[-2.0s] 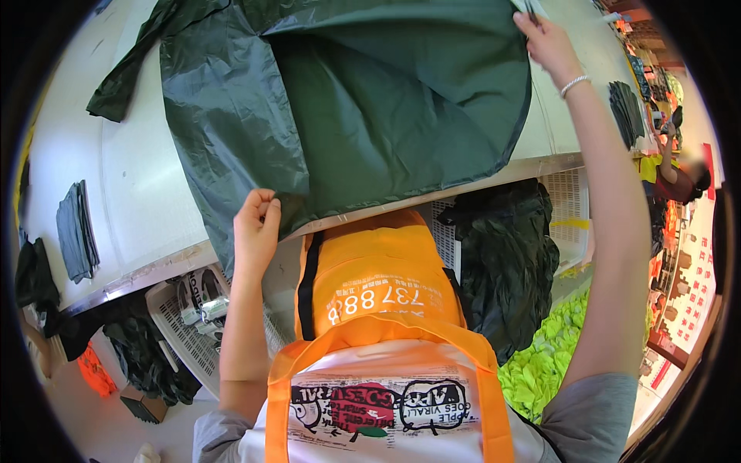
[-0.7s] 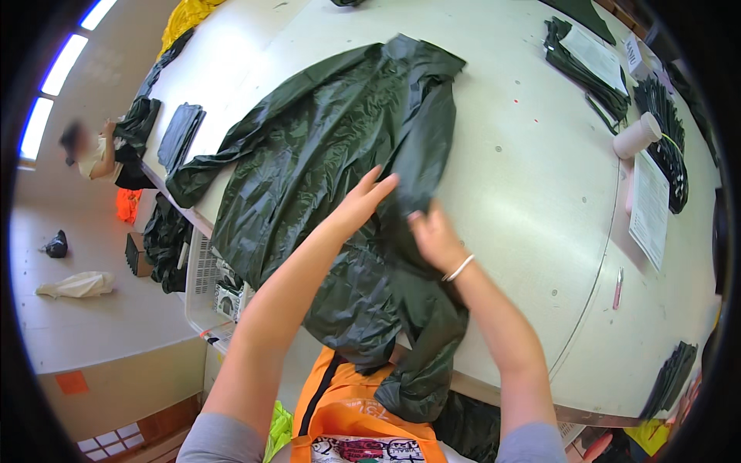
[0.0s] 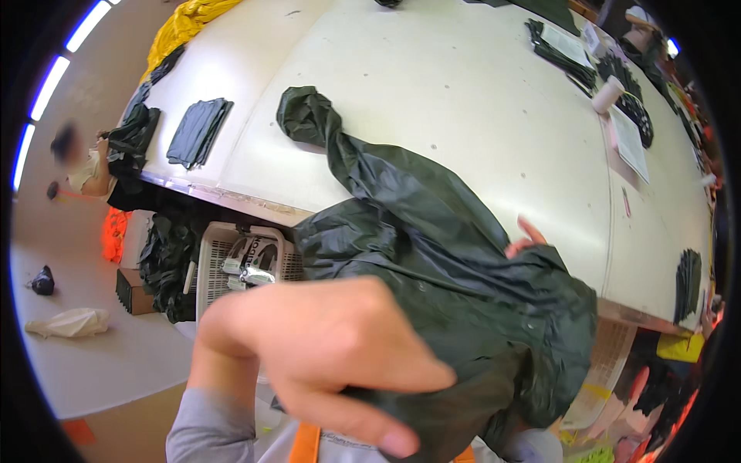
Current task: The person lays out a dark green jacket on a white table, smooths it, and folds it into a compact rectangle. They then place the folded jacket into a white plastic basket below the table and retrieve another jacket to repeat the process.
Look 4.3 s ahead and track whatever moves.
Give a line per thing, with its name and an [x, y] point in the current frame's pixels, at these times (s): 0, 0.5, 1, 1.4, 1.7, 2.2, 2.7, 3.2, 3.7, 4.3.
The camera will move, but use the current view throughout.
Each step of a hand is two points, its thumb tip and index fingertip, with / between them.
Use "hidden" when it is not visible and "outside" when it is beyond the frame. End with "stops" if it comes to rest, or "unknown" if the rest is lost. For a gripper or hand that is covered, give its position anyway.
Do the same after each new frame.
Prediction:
dark green jacket: [452, 289] hidden [338, 142] [363, 163] [362, 159] [342, 174] [316, 159] [348, 152] [411, 180] [459, 188]
left hand: [388, 451]/[431, 391] [356, 340]/[362, 324] [205, 237]/[204, 233] [290, 179]/[250, 162] [240, 148]/[234, 146] [213, 160]/[204, 163] [208, 262]/[217, 273] [266, 190]/[252, 166] [302, 198]/[292, 172] [321, 219]/[304, 194]

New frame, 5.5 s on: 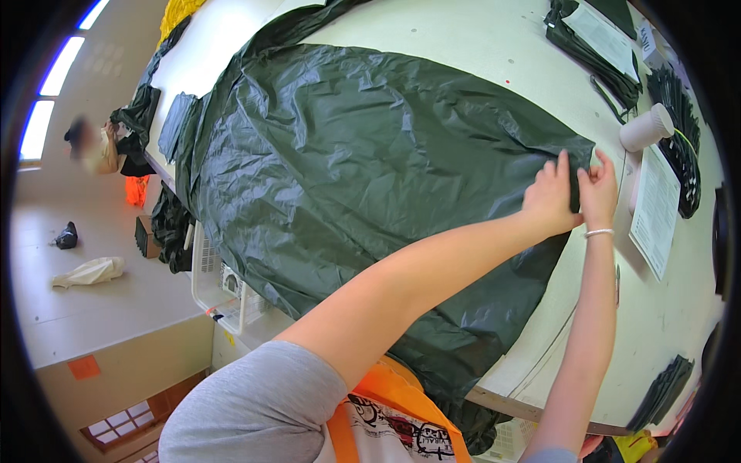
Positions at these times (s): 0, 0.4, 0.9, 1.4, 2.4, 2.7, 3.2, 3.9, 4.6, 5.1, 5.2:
dark green jacket: [365, 179] [442, 217] [366, 180] [374, 187] [353, 143] [326, 116] [341, 159] [309, 201] [269, 169] [281, 184] [282, 185]
left hand: [578, 217]/[557, 153] [635, 43]/[634, 68] [628, 169]/[636, 148] [267, 72]/[258, 55] [297, 35]/[290, 35] [283, 76]/[285, 54] [257, 167]/[254, 139] [216, 226]/[201, 217] [220, 164]/[210, 147] [190, 200]/[197, 203] [191, 203]/[204, 202]
right hand: [578, 169]/[594, 149] [581, 179]/[587, 170] [574, 230]/[565, 227] [581, 216]/[586, 232] [631, 239]/[639, 253] [526, 159]/[551, 149] [326, 240]/[341, 209] [412, 362]/[408, 336] [367, 331]/[373, 296] [395, 356]/[404, 339] [402, 361]/[409, 350]

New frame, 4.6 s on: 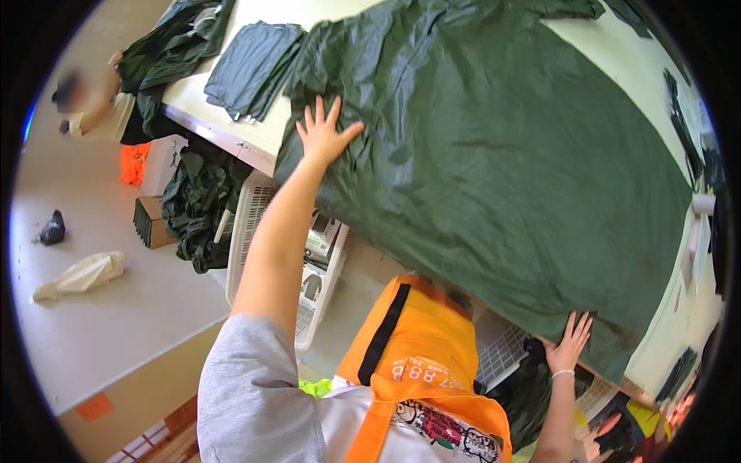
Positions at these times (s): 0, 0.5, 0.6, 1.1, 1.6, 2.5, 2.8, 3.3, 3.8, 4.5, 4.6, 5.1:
dark green jacket: [486, 162] [486, 182] [481, 183] [522, 151] [529, 138] [470, 118] [461, 95] [453, 94] [471, 105] [510, 127] [519, 121] [555, 140]
left hand: [361, 129]/[337, 98] [275, 176]/[272, 181] [276, 181]/[287, 181] [246, 86]/[255, 89] [292, 115]/[282, 101] [304, 123]/[303, 104] [304, 123]/[307, 95] [301, 113]/[312, 94] [291, 106]/[299, 91] [274, 118]/[283, 104] [272, 118]/[286, 94] [490, 119]/[492, 87]
right hand: [554, 343]/[577, 312] [570, 360]/[585, 344] [573, 363]/[581, 353] [671, 302]/[669, 304] [603, 237]/[612, 209] [391, 203]/[416, 192] [432, 189]/[436, 206] [580, 187]/[593, 171] [612, 183]/[608, 167] [628, 195]/[634, 190] [635, 189]/[640, 194] [630, 227]/[632, 230]

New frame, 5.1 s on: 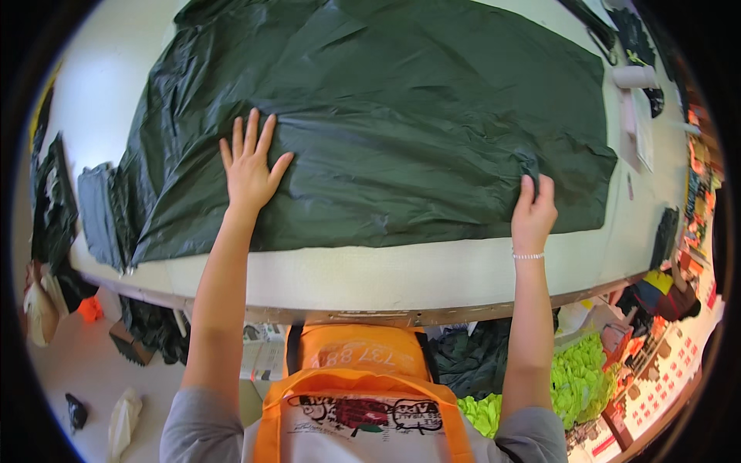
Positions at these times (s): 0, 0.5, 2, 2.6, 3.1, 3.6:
dark green jacket: [370, 133] [299, 135] [389, 216] [377, 223] [337, 233] [280, 242]
left hand: [289, 153]/[272, 117] [197, 210]/[175, 185] [181, 252]/[174, 236] [213, 277]/[200, 266] [250, 291]/[221, 260] [241, 300]/[228, 263]
right hand: [523, 179]/[529, 178] [459, 164]/[455, 131] [528, 264]/[534, 231] [575, 242]/[588, 235] [209, 35]/[225, 27] outside

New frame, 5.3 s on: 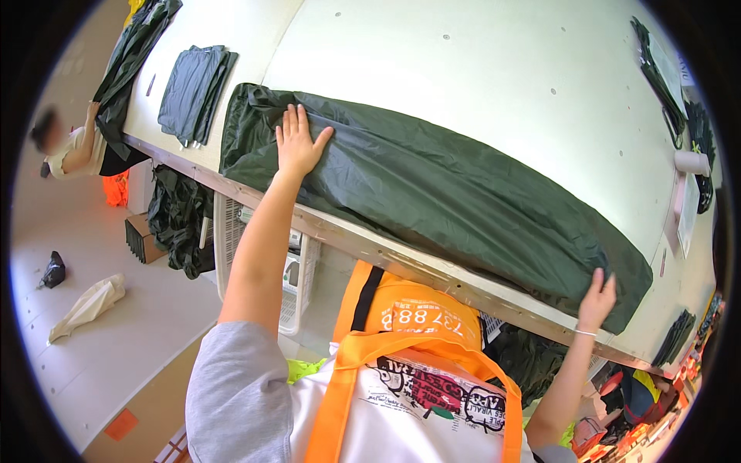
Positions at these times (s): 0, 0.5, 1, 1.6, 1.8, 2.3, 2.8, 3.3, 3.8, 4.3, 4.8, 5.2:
dark green jacket: [440, 191] [415, 174] [434, 171] [450, 164] [443, 158] [372, 104] [359, 125] [352, 146] [325, 144] [287, 127] [269, 126] [272, 131]
left hand: [328, 127]/[295, 104] [298, 102]/[272, 82] [489, 212]/[494, 167] [492, 207]/[511, 182] [507, 212]/[511, 180] [470, 200]/[484, 190] [460, 191]/[476, 184] [440, 239]/[443, 245] [424, 253]/[418, 264] [278, 124]/[261, 103] [248, 84]/[241, 92] [202, 133]/[202, 135]
right hand: [598, 268]/[601, 262] [553, 234]/[567, 214] [540, 220]/[557, 204] [600, 292]/[590, 283] [613, 292]/[611, 279] [268, 139]/[268, 96] [463, 106]/[474, 107] [468, 140]/[480, 131] [378, 144]/[363, 117] [306, 107]/[303, 87] [265, 93]/[266, 90] [257, 106]/[263, 95]

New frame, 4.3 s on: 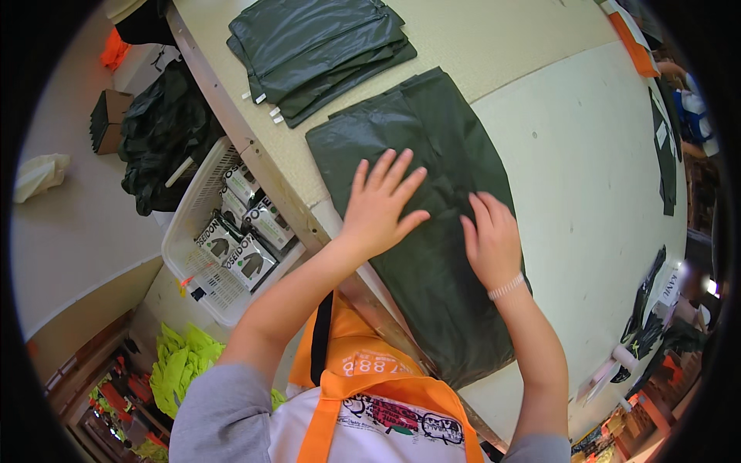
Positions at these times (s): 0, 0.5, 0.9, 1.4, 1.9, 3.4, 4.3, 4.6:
dark green jacket: [431, 226] [410, 204] [409, 212] [407, 212] [420, 213] [443, 228] [438, 232] [436, 221]
left hand: [419, 208]/[417, 166] [399, 105]/[378, 103] [298, 116]/[290, 113] [330, 185]/[330, 177] [353, 179]/[335, 156] [356, 260]/[362, 245] [346, 197]/[353, 205] [342, 193]/[357, 201]
right hand: [463, 224]/[475, 201] [434, 164]/[441, 164] [405, 159]/[416, 148] [445, 136]/[479, 113] [447, 137]/[446, 119] [520, 185]/[521, 171] [485, 126]/[474, 134] [476, 124]/[472, 140]

